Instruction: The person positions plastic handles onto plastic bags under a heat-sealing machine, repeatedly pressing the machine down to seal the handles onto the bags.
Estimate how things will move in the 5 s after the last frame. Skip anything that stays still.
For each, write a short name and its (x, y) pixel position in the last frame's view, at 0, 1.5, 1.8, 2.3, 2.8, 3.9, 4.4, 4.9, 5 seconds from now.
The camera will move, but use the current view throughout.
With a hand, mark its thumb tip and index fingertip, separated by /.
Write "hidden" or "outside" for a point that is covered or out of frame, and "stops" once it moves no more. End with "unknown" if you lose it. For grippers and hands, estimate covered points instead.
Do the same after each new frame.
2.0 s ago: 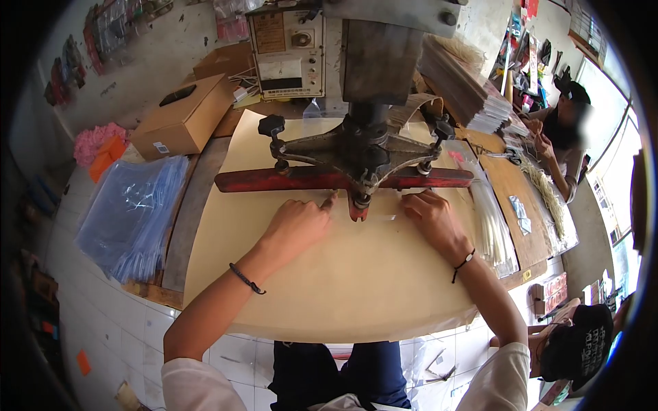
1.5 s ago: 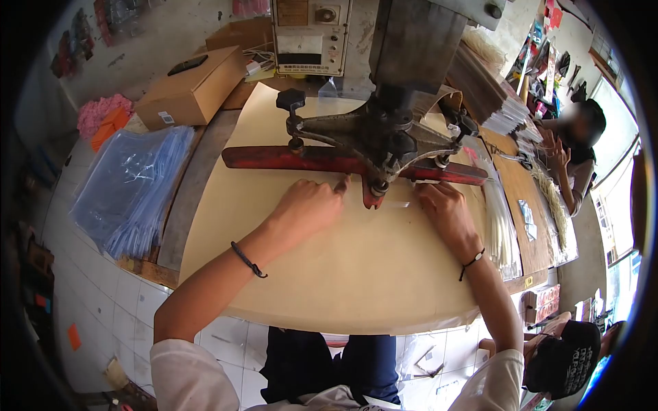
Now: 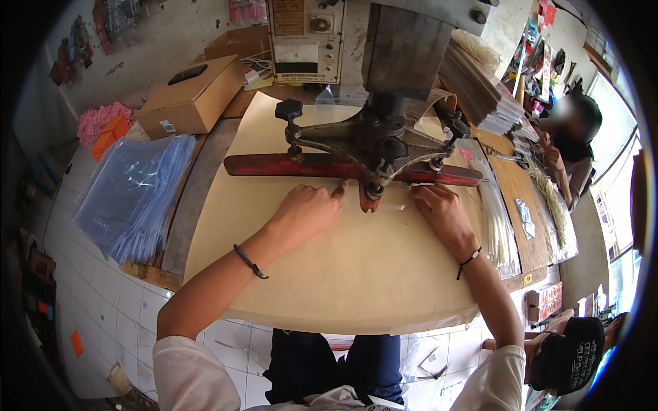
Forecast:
left hand: (329, 208)/(340, 182) (305, 296)/(307, 264) (332, 352)/(329, 332) (322, 323)/(315, 304) (327, 313)/(321, 298) stops
right hand: (419, 202)/(417, 196) (438, 288)/(439, 273) (357, 340)/(365, 321) unknown

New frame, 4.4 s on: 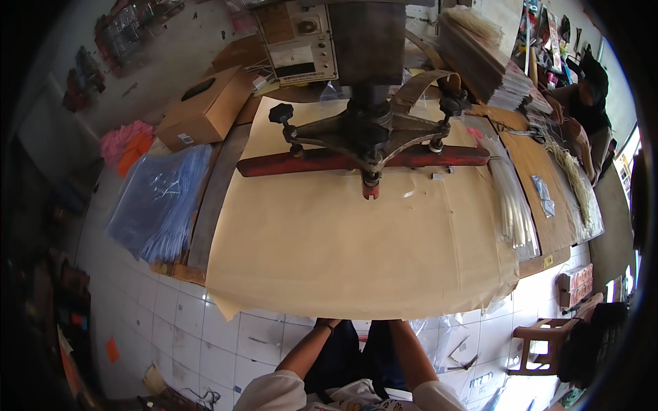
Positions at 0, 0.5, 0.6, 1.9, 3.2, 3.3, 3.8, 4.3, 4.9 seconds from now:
left hand: (348, 301)/(343, 289) (350, 303)/(346, 289) (349, 302)/(343, 288) (348, 304)/(343, 290) (351, 299)/(345, 284) (351, 294)/(343, 283) (333, 311)/(326, 293) (301, 375)/(308, 366) (336, 185)/(345, 166)

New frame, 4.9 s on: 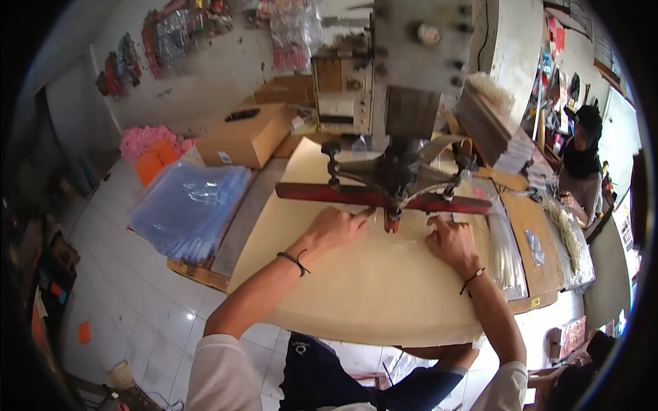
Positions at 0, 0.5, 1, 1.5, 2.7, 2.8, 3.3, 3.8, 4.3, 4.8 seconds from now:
left hand: (360, 223)/(370, 209) (358, 220)/(370, 210) (359, 219)/(370, 209) (356, 220)/(367, 211) (357, 217)/(362, 209) (358, 216)/(362, 208) (354, 217)/(357, 209) (354, 214)/(352, 209) (354, 214)/(351, 209) (346, 211)/(347, 205)
right hand: (435, 234)/(430, 223) (431, 223)/(432, 217) (431, 225)/(431, 221) (431, 226)/(429, 222) (446, 222)/(446, 216) (445, 221)/(445, 215) (442, 220)/(443, 217) (439, 222)/(441, 220) stops

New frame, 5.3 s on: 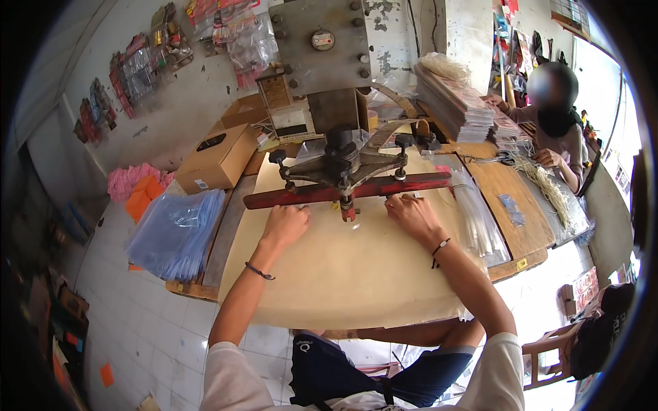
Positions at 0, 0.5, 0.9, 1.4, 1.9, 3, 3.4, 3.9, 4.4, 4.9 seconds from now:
clear plastic bag with handle: (355, 204) (342, 210) (323, 215) (289, 281) (301, 307) (331, 310) (340, 328) (330, 355) (323, 294) (340, 313)
left hand: (306, 218)/(304, 216) (308, 236)/(305, 235) (287, 234)/(284, 233) (351, 323)/(351, 304) (340, 313)/(335, 287) (327, 304)/(313, 282) (302, 316)/(292, 306) (264, 339)/(252, 332) (235, 260)/(238, 246) (292, 256)/(289, 254)
right hand: (389, 207)/(394, 204) (389, 207)/(392, 203) (378, 219)/(376, 213) (379, 230)/(367, 217) (367, 268)/(367, 255) (398, 298)/(399, 286) (398, 326)/(403, 313) (401, 340)/(407, 317) (425, 246)/(422, 229) (400, 263)/(394, 255)

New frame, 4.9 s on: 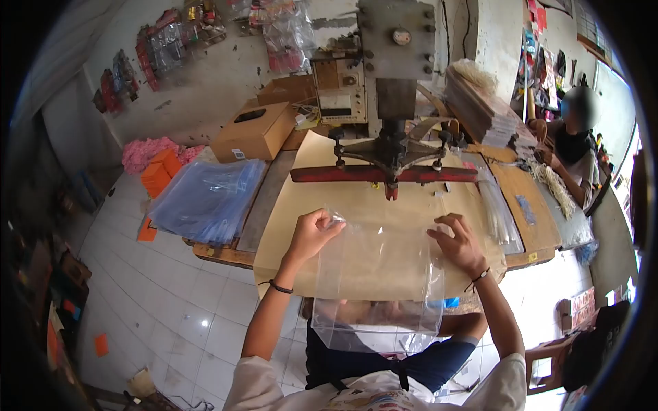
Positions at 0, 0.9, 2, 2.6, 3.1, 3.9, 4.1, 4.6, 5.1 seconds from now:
clear plastic bag with handle: (378, 283) (378, 282) (380, 282) (375, 273) (313, 141) (339, 266) (342, 266) (327, 257) (342, 224)
left hand: (338, 225)/(334, 224) (405, 262)/(415, 237) (346, 232)/(343, 227) (301, 271)/(297, 244) (171, 143)/(156, 128) (353, 342)/(376, 320) (371, 336)/(374, 320) (354, 315)/(354, 296) (332, 266)/(333, 249)
right hand: (435, 239)/(431, 231) (435, 261)/(434, 244) (428, 239)/(428, 226) (452, 272)/(449, 249) (433, 136)/(430, 109) (433, 251)/(410, 241) (428, 236)/(413, 229) (389, 221)/(385, 220) (409, 205)/(406, 201)

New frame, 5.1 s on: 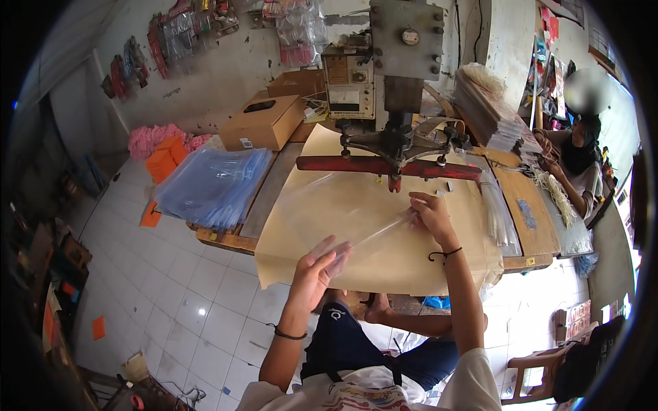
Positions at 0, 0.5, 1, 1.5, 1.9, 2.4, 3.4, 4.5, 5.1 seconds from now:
clear plastic bag with handle: (344, 214) (383, 202) (375, 191) (377, 187) (382, 186) (392, 179) (403, 181) (401, 167) (409, 173)
left hand: (332, 253)/(334, 238) (333, 202)/(334, 196) (324, 201)/(324, 189) (328, 186)/(324, 175) (336, 183)/(334, 174) (352, 205)/(356, 182) (362, 186)/(366, 176) (375, 184)/(373, 178) (379, 199)/(379, 182)
right hand: (411, 201)/(408, 196) (433, 198)/(427, 195) (421, 189)/(414, 193) (423, 189)/(415, 190) (431, 190)/(421, 189) (438, 188)/(446, 182) (438, 194)/(437, 185) (432, 196)/(435, 180) (432, 201)/(439, 186)

